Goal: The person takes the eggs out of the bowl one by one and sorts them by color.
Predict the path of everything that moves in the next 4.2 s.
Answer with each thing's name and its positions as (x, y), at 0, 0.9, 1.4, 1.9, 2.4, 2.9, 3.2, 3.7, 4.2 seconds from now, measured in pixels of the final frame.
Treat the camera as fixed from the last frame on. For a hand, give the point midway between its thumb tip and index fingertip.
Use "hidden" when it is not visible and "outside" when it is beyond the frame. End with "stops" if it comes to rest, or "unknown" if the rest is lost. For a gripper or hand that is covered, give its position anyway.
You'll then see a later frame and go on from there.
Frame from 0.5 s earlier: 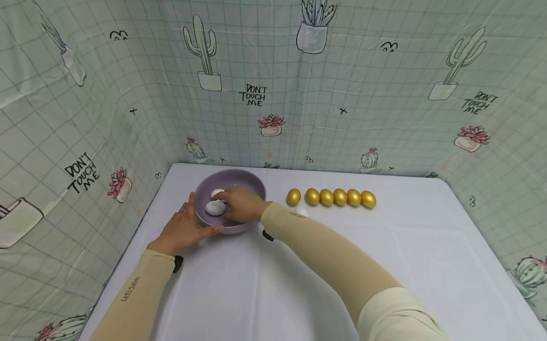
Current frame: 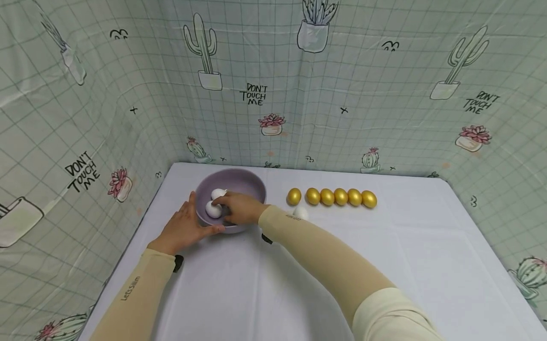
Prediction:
white egg: (214, 209) (213, 215) (214, 215) (223, 205) (250, 192) (286, 188) (302, 194) (319, 207) (321, 214)
right hand: (222, 211) (214, 216) (215, 216) (225, 205) (251, 192) (286, 190) (302, 194) (320, 207) (323, 212)

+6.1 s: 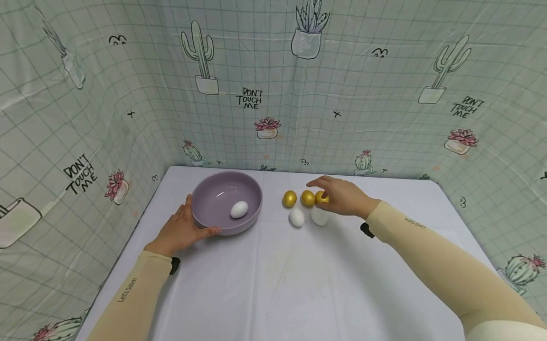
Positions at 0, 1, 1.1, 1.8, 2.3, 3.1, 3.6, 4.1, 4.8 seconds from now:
white egg: (239, 209) (239, 209) (239, 209) (231, 199) (231, 202) (228, 205) (229, 205) (230, 199) (253, 186)
right hand: (314, 196) (251, 191) (247, 193) (234, 200) (233, 204) (230, 206) (230, 207) (231, 201) (251, 189)

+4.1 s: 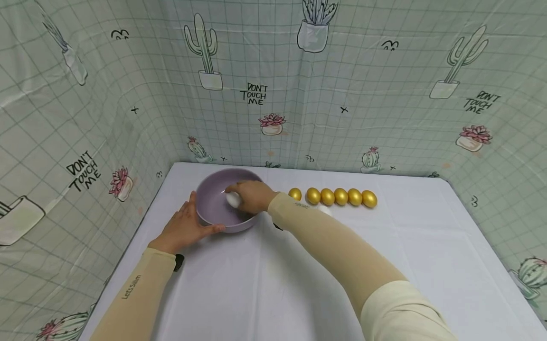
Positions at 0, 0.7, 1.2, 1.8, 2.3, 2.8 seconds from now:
white egg: (233, 199) (254, 186) (297, 191) (334, 201) (342, 211) (341, 214)
right hand: (235, 198) (255, 187) (295, 192) (333, 202) (341, 210) (340, 213)

